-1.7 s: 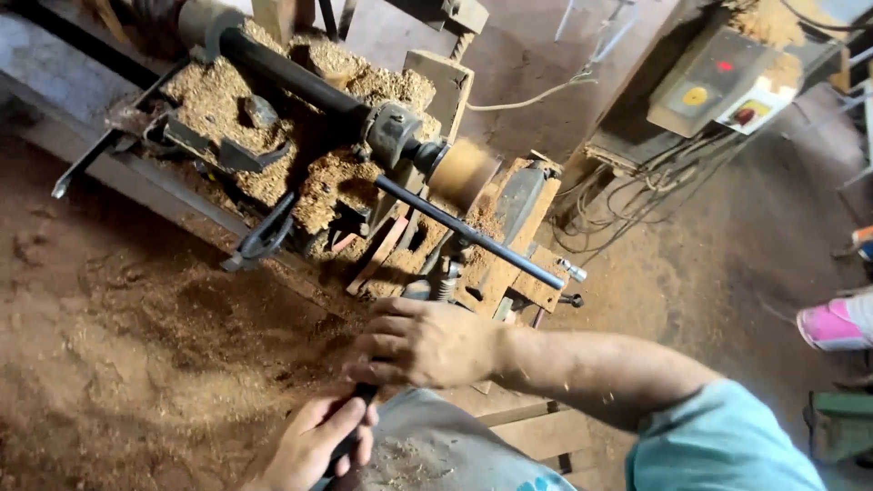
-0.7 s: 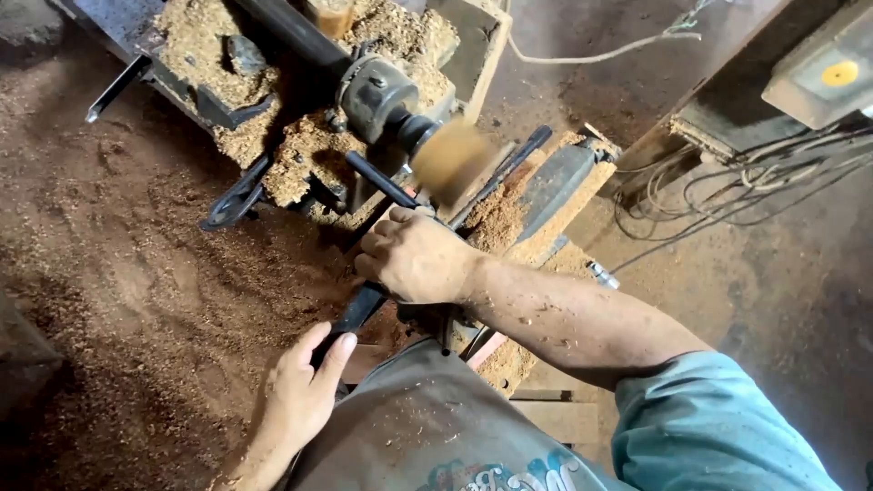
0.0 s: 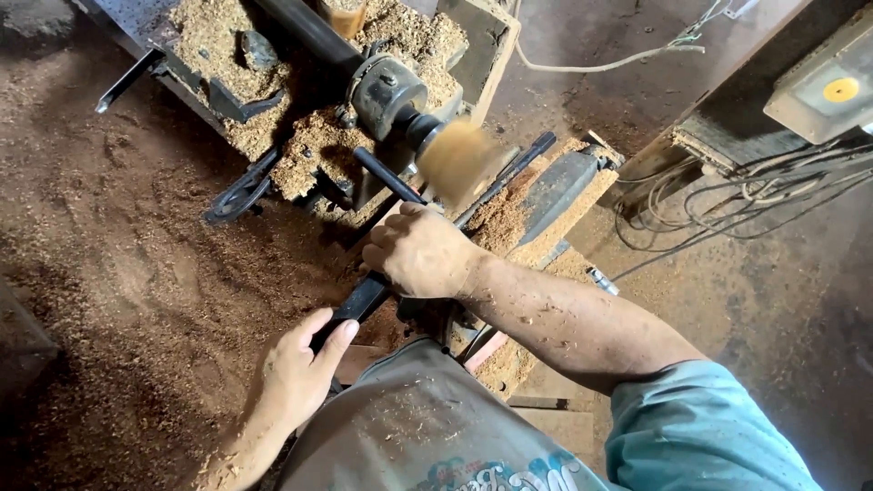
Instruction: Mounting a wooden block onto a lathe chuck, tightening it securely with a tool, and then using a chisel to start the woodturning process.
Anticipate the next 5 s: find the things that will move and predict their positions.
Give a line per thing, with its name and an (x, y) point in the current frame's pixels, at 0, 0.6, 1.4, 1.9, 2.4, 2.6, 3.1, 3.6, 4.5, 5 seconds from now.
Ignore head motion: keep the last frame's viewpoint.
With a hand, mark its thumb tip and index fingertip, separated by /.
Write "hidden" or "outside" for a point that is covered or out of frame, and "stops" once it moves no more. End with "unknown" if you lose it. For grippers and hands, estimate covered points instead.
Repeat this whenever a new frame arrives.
black-handled woodturning chisel: (372, 291) (371, 293) (369, 290) (362, 285) (360, 282) (358, 283) (356, 281) (357, 278) stops
right hand: (372, 259)/(385, 261) (399, 265)/(420, 276) (371, 256)/(391, 260) (358, 256)/(373, 256) (362, 253)/(373, 249) (362, 252)/(371, 247) (347, 250)/(362, 247) (348, 250)/(366, 246) (357, 243)/(373, 243) (357, 243)/(372, 242)

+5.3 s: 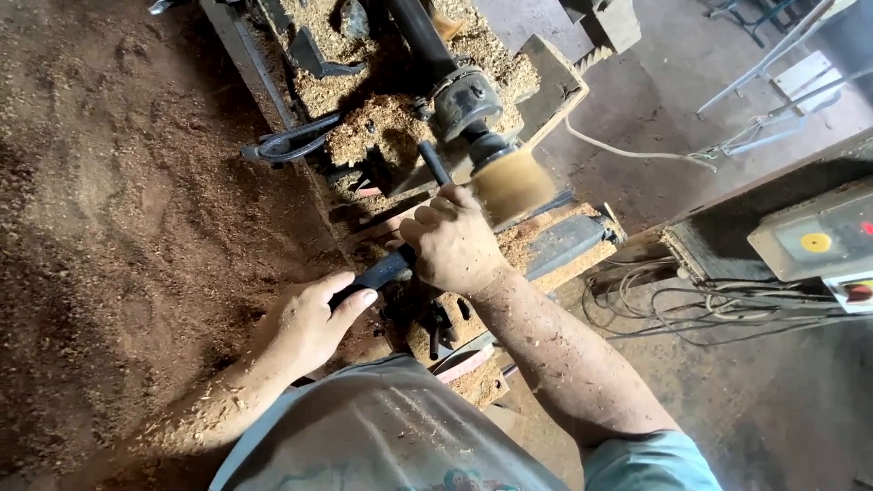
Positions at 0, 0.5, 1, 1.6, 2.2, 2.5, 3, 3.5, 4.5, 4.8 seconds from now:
right hand: (407, 233)/(417, 241) (406, 236)/(415, 242) (408, 232)/(420, 238) (406, 233)/(420, 244) (413, 237)/(425, 247) (416, 244)/(429, 258) (416, 247)/(429, 259) (415, 257)/(427, 259) (415, 250)/(431, 254) (427, 227)/(440, 239)

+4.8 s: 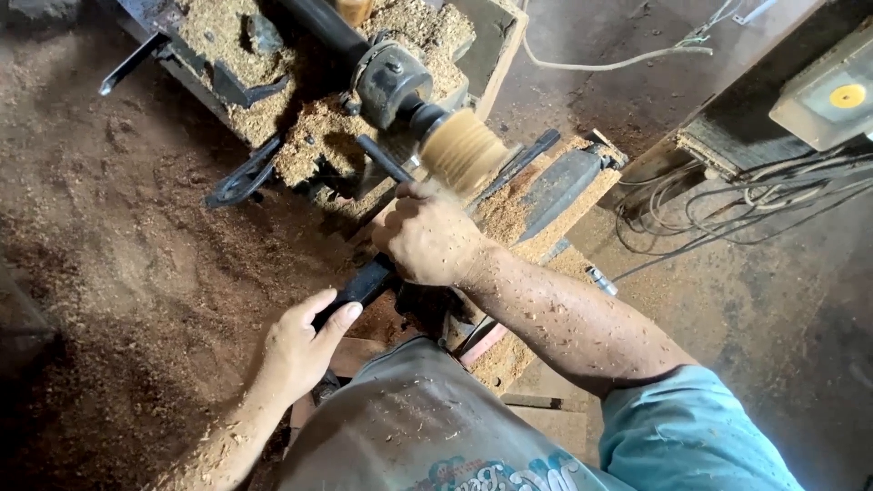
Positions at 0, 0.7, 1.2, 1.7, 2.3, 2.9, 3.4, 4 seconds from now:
black-handled woodturning chisel: (371, 280) (371, 273) (369, 268) stops
right hand: (393, 221)/(410, 228) (376, 226)/(394, 229) (371, 220)/(381, 221) (379, 223)/(382, 222) (358, 233)/(376, 229) (363, 229)/(385, 222) (372, 226)/(384, 227) (371, 216)/(394, 236)

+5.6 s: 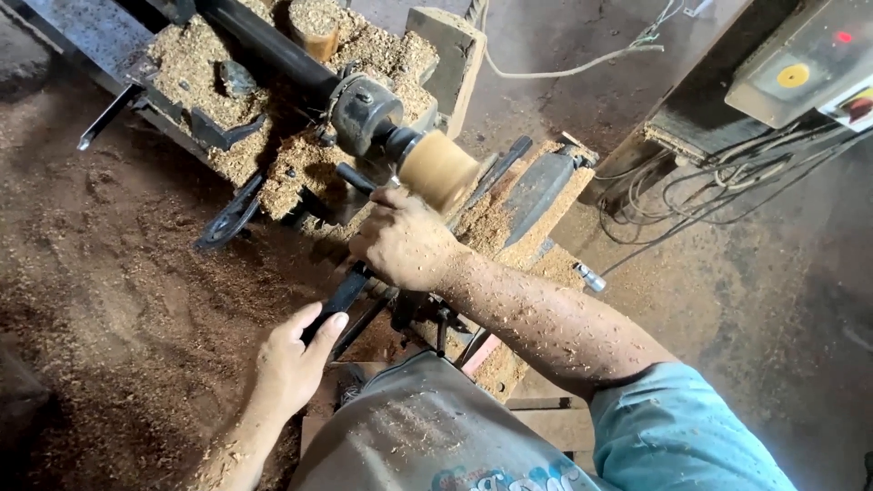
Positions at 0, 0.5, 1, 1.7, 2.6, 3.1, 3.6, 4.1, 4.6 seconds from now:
right hand: (388, 224)/(398, 231) (364, 238)/(366, 238) (353, 249)/(359, 244) (352, 250)/(369, 250) (371, 256)/(385, 258) (378, 254)/(391, 260) (376, 260)/(398, 263) (373, 252)/(388, 253) (368, 245)/(378, 246)

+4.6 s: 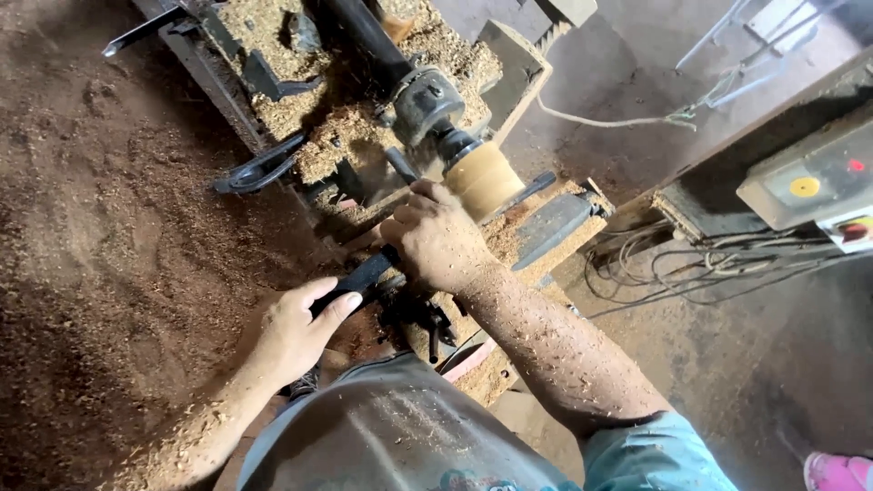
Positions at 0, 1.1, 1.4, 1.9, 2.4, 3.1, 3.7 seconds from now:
left hand: (354, 293)/(335, 278) (361, 298)/(348, 285) (363, 297)/(349, 287) (363, 299)/(350, 287) (355, 301)/(345, 285) stops
right hand: (398, 234)/(407, 237) (369, 238)/(392, 234) (366, 239)/(389, 233) (364, 241)/(392, 235) (384, 235)/(404, 236) (401, 238)/(413, 241) (423, 253)/(435, 256)

